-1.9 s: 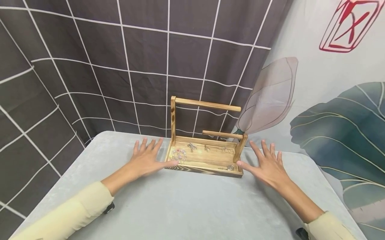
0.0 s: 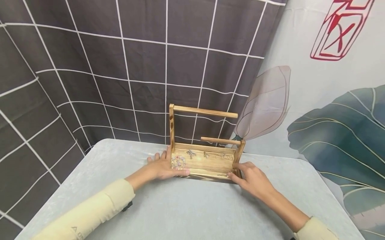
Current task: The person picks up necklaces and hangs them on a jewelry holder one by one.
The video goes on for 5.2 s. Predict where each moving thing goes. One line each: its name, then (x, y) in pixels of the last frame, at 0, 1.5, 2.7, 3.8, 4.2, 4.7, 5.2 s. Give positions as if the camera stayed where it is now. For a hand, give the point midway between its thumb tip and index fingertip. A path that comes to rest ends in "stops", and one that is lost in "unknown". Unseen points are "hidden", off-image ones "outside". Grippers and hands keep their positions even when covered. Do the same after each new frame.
dark silver chain necklace: (229, 174) hidden hidden (221, 166) (225, 165) stops
right hand: (233, 171) (229, 175) (228, 173) (223, 161) (227, 159) (227, 155) (226, 151)

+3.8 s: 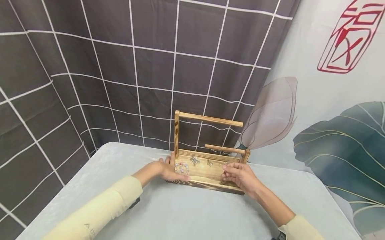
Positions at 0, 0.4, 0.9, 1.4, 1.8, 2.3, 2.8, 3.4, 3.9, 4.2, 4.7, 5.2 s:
dark silver chain necklace: (225, 175) (228, 175) (229, 175) (231, 175) (233, 174) (241, 167) (255, 168) (263, 160) (262, 152) (258, 152) (254, 143) (248, 135)
right hand: (226, 170) (230, 169) (231, 164) (230, 160) (234, 155) (249, 145) (265, 138) (273, 127) (270, 122) (268, 121) (265, 116) (258, 113)

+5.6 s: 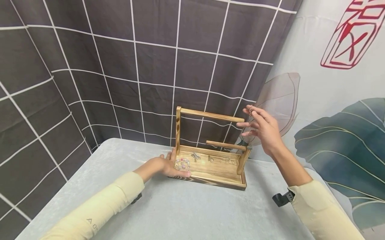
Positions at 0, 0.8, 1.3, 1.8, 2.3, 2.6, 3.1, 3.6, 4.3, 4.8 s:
dark silver chain necklace: (244, 129) (238, 129) (232, 133) (222, 136) (215, 139) (210, 138) (203, 138) (191, 139) (181, 133) (181, 132)
right hand: (251, 109) (245, 102) (239, 108) (229, 114) (220, 117) (216, 119) (205, 121) (194, 123) (183, 125) (182, 128)

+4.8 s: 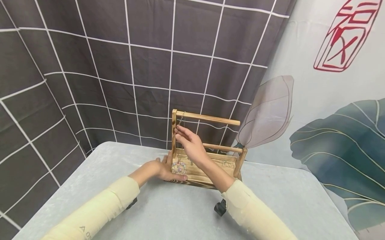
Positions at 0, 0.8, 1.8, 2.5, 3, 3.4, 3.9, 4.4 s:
right hand: (178, 130) (183, 139) (186, 155) (188, 159) (190, 163) (193, 168) (197, 163) (198, 167)

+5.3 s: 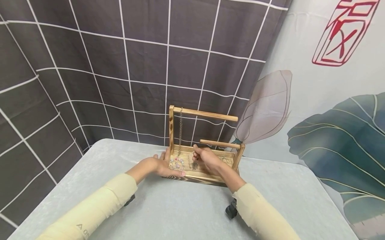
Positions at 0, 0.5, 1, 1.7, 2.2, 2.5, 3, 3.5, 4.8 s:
thin silver necklace with dark pendant: (195, 163) (193, 162) (192, 161) (197, 162) (203, 163) (202, 161) (194, 149) (195, 140) (213, 139)
right hand: (196, 152) (191, 151) (193, 150) (197, 153) (205, 152) (205, 149) (202, 131) (209, 122) (225, 122)

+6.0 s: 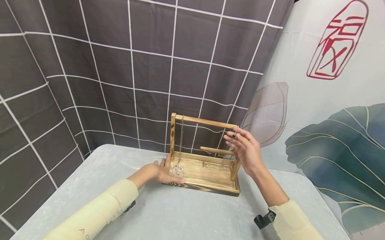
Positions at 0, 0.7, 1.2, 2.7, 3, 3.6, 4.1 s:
thin silver necklace with dark pendant: (230, 145) (236, 140) (232, 140) (212, 137) (206, 142) (196, 142) (189, 141)
right hand: (237, 131) (243, 122) (237, 122) (216, 121) (209, 124) (199, 128) (189, 129)

